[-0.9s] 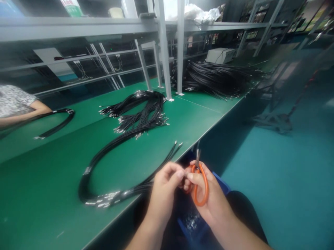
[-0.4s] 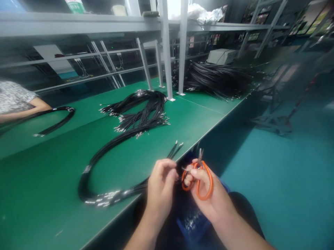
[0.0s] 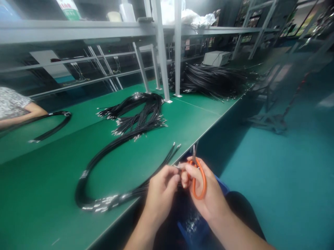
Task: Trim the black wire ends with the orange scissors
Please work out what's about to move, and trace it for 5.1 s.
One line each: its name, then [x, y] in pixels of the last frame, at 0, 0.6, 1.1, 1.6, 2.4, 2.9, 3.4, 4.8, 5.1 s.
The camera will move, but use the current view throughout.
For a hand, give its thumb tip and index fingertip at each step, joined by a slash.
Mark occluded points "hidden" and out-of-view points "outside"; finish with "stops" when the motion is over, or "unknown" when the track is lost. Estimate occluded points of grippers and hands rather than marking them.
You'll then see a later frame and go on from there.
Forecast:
orange-handled scissors: [197, 174] [197, 176] [189, 180] [197, 198] [202, 196] [200, 201] [200, 205] [210, 177] [209, 177]
curved bundle of black wires with white labels: [83, 178] [82, 179] [83, 178] [90, 175] [91, 174] [91, 174] [92, 172] stops
left hand: [179, 175]/[181, 179] [179, 174]/[178, 180] [177, 174]/[177, 180] [179, 176]/[180, 178] [180, 175]/[181, 176] [179, 176]/[181, 176] [180, 175]/[182, 176] [187, 176]/[191, 179] [187, 178]/[191, 182]
right hand: [186, 165]/[189, 160] [185, 170]/[191, 159] [186, 177]/[189, 168] [181, 192]/[184, 191] [186, 188]/[188, 189] [183, 191]/[187, 193] [184, 197]/[189, 197] [195, 167]/[203, 159] [195, 167]/[202, 161]

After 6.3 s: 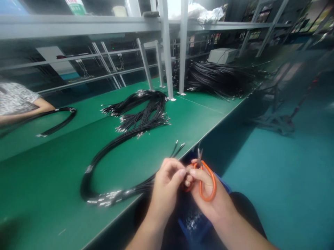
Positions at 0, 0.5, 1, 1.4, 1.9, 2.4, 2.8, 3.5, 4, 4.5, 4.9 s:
orange-handled scissors: [201, 177] [202, 173] [200, 172] [192, 176] [200, 199] [198, 198] [198, 197] [201, 204] [201, 203] [214, 183] [192, 178]
curved bundle of black wires with white labels: [88, 172] [87, 172] [87, 172] [87, 172] [88, 173] [93, 170] [94, 169] [94, 169] [94, 169] [87, 172] [86, 173]
left hand: [184, 169]/[184, 174] [182, 173]/[183, 177] [181, 173]/[180, 178] [182, 175]/[183, 178] [177, 171]/[178, 172] [182, 174]/[184, 176] [184, 174]/[185, 176] [183, 174]/[183, 175] [183, 172]/[185, 172] [173, 165]/[175, 166] [164, 159]/[164, 162]
right hand: [190, 170]/[194, 163] [190, 162]/[193, 158] [189, 164]/[196, 158] [186, 171]/[188, 165] [189, 189]/[191, 179] [179, 189]/[182, 186] [180, 185]/[183, 187] [183, 191]/[187, 191] [184, 192]/[189, 193] [201, 173]/[205, 167] [189, 170]/[188, 165]

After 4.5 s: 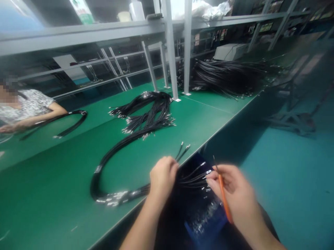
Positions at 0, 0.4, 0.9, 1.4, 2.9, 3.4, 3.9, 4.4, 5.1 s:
orange-handled scissors: [222, 189] [198, 182] [220, 180] [218, 181] [208, 184] [206, 182] [203, 180] [198, 186] [206, 211]
curved bundle of black wires with white labels: [97, 173] [96, 174] [97, 175] [98, 175] [91, 177] [92, 177] [92, 178] [93, 176] [95, 176]
left hand: [179, 167]/[181, 169] [169, 161]/[170, 164] [198, 179]/[199, 184] [199, 183]/[202, 187] [182, 176]/[185, 174] [188, 183]/[190, 185] [187, 182]/[186, 188] [188, 182]/[186, 187] [182, 177]/[184, 179]
right hand: [208, 178]/[212, 171] [195, 174]/[195, 168] [205, 173]/[213, 163] [203, 172]/[210, 164] [197, 176]/[202, 168] [195, 172]/[199, 166] [188, 170]/[197, 161] [191, 177]/[193, 169] [188, 208]/[191, 199]

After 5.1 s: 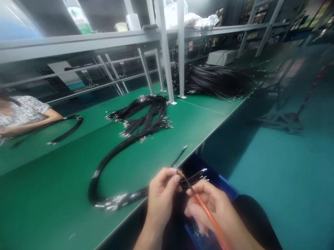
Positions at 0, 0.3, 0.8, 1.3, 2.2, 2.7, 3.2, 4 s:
orange-handled scissors: [204, 206] [202, 204] [204, 204] [207, 205] [219, 188] [214, 184] [221, 196] [223, 194]
left hand: [179, 175]/[181, 177] [184, 179]/[185, 182] [187, 177]/[188, 181] [186, 178]/[187, 179] [190, 178]/[193, 180] [192, 178]/[196, 184] [188, 174]/[188, 179] [196, 183]/[198, 186]
right hand: [186, 204]/[189, 196] [179, 193]/[186, 192] [183, 191]/[187, 192] [188, 197]/[192, 195] [201, 179]/[209, 172] [197, 170]/[206, 164] [206, 201]/[201, 191] [206, 197]/[205, 189]

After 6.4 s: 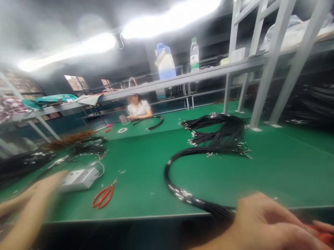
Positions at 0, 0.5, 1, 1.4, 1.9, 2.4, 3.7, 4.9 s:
curved bundle of black wires with white labels: [168, 165] [190, 160] [194, 160] [192, 160] stops
left hand: [319, 241]/[312, 234] [299, 213]/[293, 209] [300, 215]/[303, 222] [293, 206]/[298, 220] [294, 208]/[296, 218] [296, 212]/[301, 220] [308, 217]/[303, 220] [277, 207]/[294, 207]

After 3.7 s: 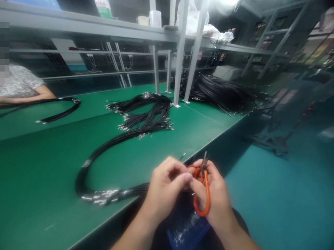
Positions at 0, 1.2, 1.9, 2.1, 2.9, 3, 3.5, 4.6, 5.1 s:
orange-handled scissors: [202, 183] [203, 183] [206, 189] [195, 184] [198, 203] [198, 202] [200, 201] [205, 204] [205, 178]
curved bundle of black wires with white labels: [85, 167] [83, 168] [91, 165] [92, 166] [96, 165] [97, 164] [99, 163] [97, 164] [92, 165]
left hand: [191, 174]/[189, 177] [177, 175]/[185, 169] [185, 179]/[182, 182] [186, 180]/[184, 184] [183, 176]/[179, 176] [184, 176]/[180, 176] [186, 178]/[182, 177] [184, 172]/[184, 174] [185, 178]/[189, 180]
right hand: [186, 179]/[195, 167] [188, 175]/[196, 166] [193, 176]/[200, 166] [189, 177]/[192, 170] [180, 189]/[181, 189] [179, 189]/[181, 189] [185, 187]/[184, 190] [189, 193]/[194, 191] [204, 176]/[202, 166]

